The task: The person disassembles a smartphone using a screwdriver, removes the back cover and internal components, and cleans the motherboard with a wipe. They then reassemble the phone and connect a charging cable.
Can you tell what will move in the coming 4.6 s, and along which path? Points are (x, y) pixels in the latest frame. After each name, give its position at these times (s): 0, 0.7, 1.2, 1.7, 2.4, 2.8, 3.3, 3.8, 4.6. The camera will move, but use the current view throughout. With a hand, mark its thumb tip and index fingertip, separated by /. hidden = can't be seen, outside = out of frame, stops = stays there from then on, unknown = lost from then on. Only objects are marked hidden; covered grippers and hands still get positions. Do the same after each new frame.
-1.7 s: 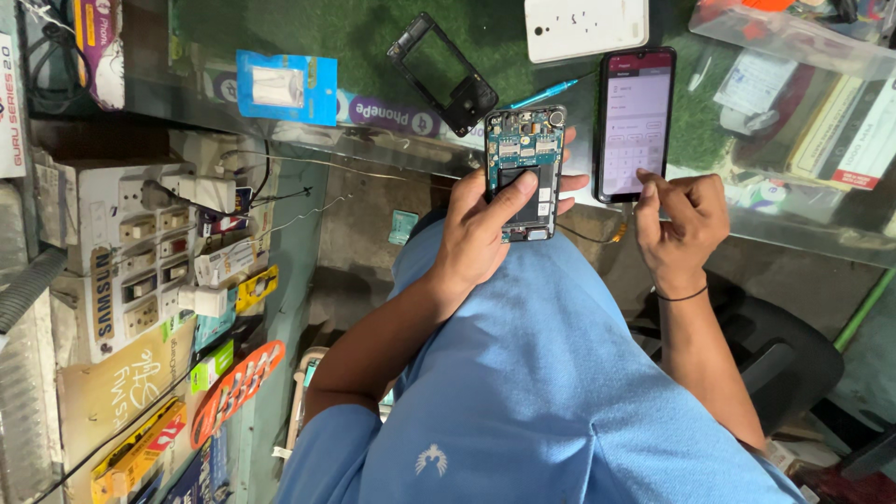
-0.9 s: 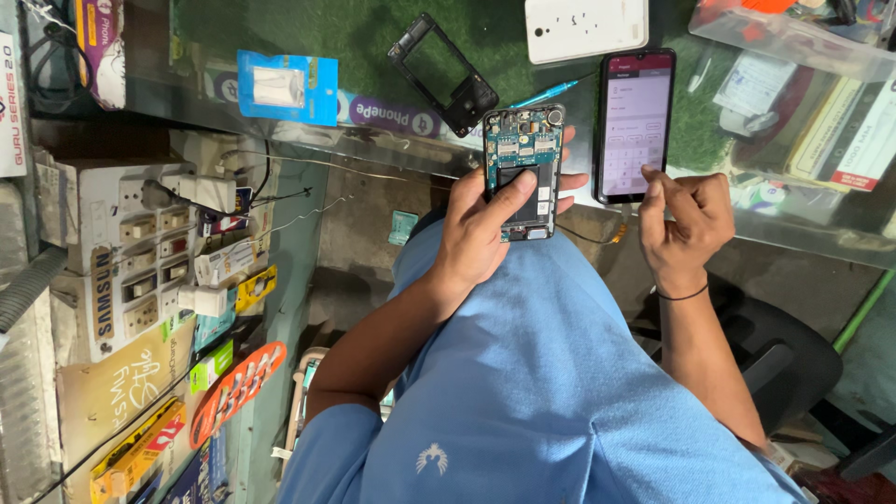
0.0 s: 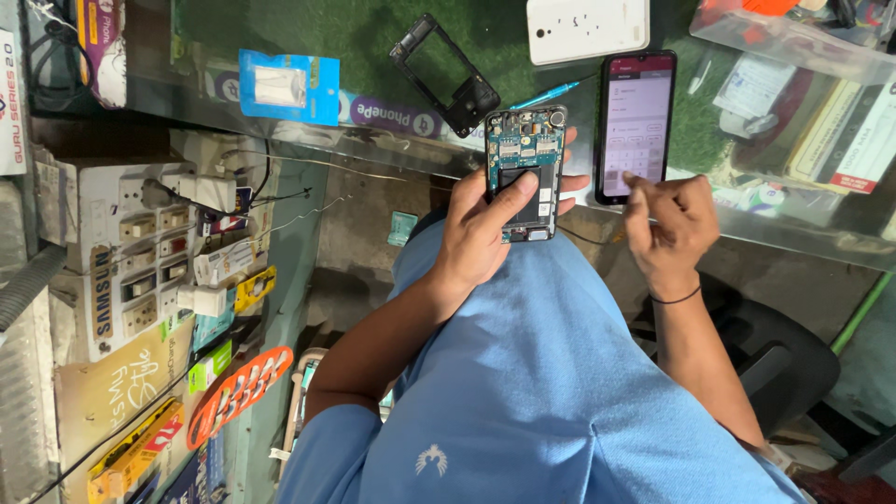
opened smartphone with exposed motherboard: (525, 174) (524, 174) (524, 173) (521, 176) (522, 174) (523, 173) (542, 176) (547, 179) (551, 175)
right hand: (633, 189)/(631, 178) (635, 188)/(633, 178) (663, 178)/(660, 166) (658, 166)/(689, 158) (643, 174)/(680, 156) (639, 184)/(681, 167) (558, 233)/(605, 186) (546, 224)/(557, 197) (550, 219)/(565, 199)

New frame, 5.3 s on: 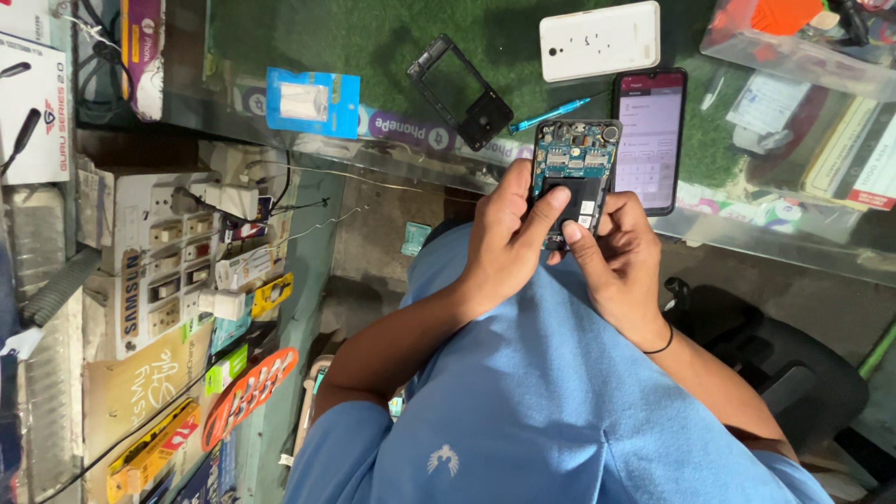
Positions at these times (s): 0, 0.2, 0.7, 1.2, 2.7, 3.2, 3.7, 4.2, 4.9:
opened smartphone with exposed motherboard: (573, 183) (574, 186) (577, 185) (578, 184) (595, 204) (597, 206) (548, 197) (526, 190) (528, 190)
left hand: (563, 191)/(565, 185) (566, 192)/(562, 190) (571, 199)/(557, 192) (574, 198)/(558, 196) (583, 223)/(563, 212) (586, 225)/(562, 217) (549, 208)/(538, 198) (528, 199)/(531, 185) (527, 201)/(530, 188)
right hand: (571, 227)/(581, 211) (564, 233)/(580, 214) (563, 232)/(584, 215) (564, 233)/(586, 218) (575, 250)/(600, 231) (579, 249)/(604, 235) (560, 254)/(589, 258) (676, 192)/(692, 189) (686, 191)/(699, 181)

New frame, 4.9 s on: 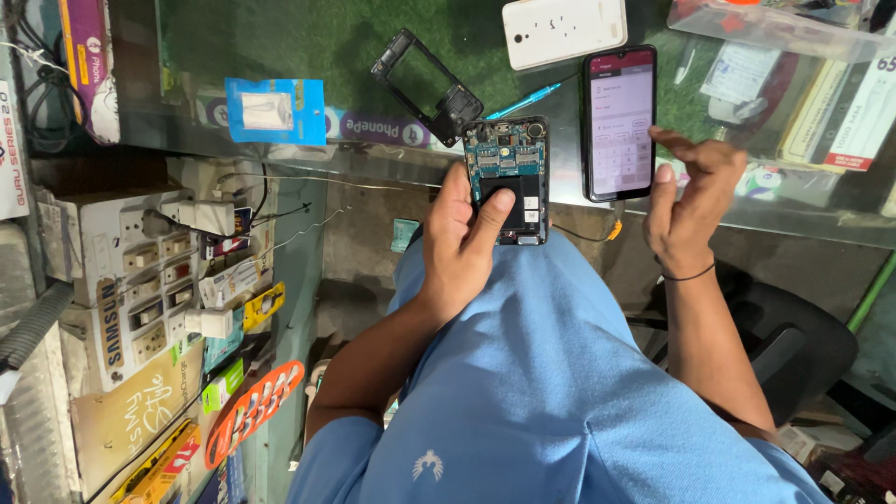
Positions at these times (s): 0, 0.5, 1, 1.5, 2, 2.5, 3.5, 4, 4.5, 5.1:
opened smartphone with exposed motherboard: (507, 182) (512, 179) (531, 194) (490, 194) (451, 196) (456, 211) (452, 232) (514, 188) (490, 216) (495, 218)
left hand: (506, 193)/(509, 179) (512, 189)/(516, 171) (512, 205)/(523, 149) (461, 210)/(443, 156) (446, 220)/(431, 215) (449, 236)/(433, 233) (272, 207)/(243, 214) (344, 182)/(319, 174) (390, 210)/(366, 204) (304, 241)/(273, 241)
right hand: (665, 167)/(678, 156) (611, 212)/(620, 194) (537, 212)/(490, 206) (501, 221)/(480, 200) (464, 213)/(479, 179) (463, 220)/(463, 194) (453, 244)/(448, 220) (503, 207)/(512, 179) (483, 230)/(492, 207) (482, 227)/(497, 206)

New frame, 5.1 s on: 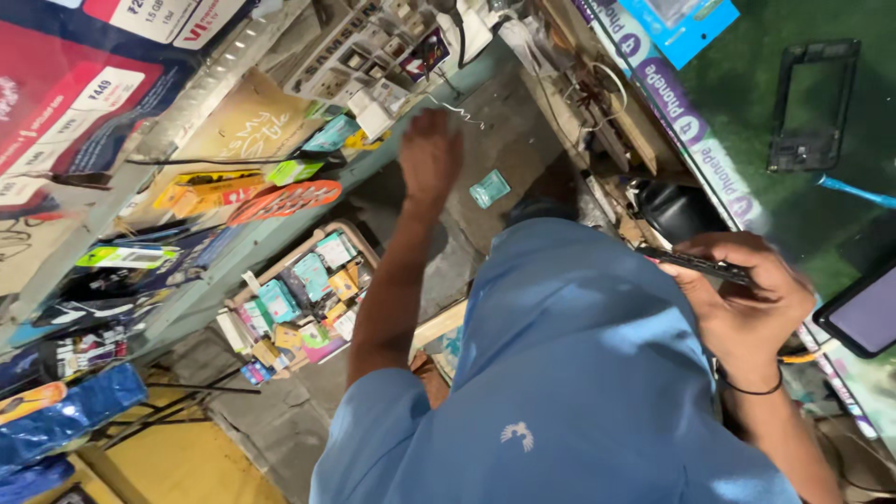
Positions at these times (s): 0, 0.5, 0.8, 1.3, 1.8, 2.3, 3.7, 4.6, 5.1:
opened smartphone with exposed motherboard: (694, 263) (692, 262) (696, 272) (690, 318) (686, 344) (744, 384) (825, 331) (846, 342) (851, 340)
white charging cable: (451, 108) (451, 108) (459, 119) (477, 149) (492, 168) (505, 177) (531, 159) (554, 157) (565, 161)
left hand: (467, 127)/(447, 104) (419, 97)/(392, 68) (420, 96)/(410, 71) (585, 208)/(583, 205) (691, 346)/(689, 342) (663, 386)/(663, 375) (891, 240)/outside (796, 354)/outside (811, 417)/outside
right hand: (672, 260)/(708, 256) (670, 261)/(702, 256) (670, 273)/(702, 267) (680, 308)/(710, 301) (684, 326)/(708, 322) (724, 393)/(761, 381) (775, 336)/(818, 313) (838, 333)/(888, 319) (883, 335)/outside

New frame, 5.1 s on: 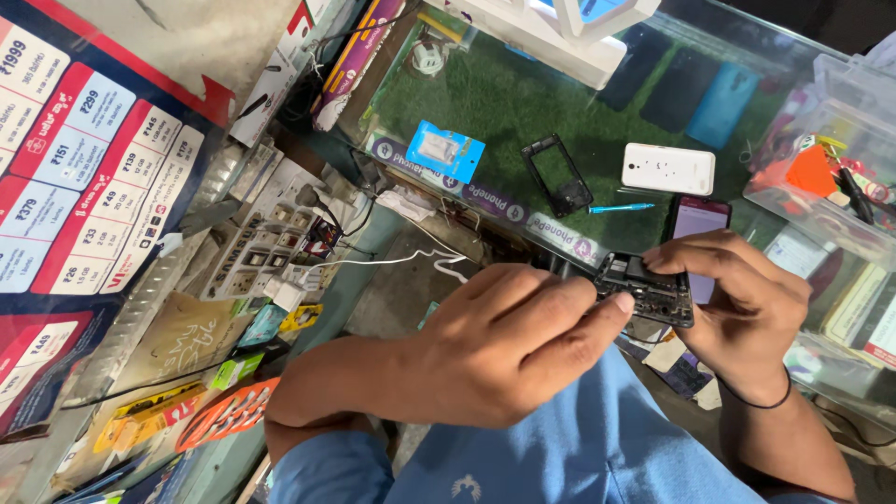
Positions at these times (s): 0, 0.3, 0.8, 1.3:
left hand: (584, 337)/(621, 297) (574, 343)/(611, 297) (582, 346)/(606, 299) (584, 340)/(588, 305)

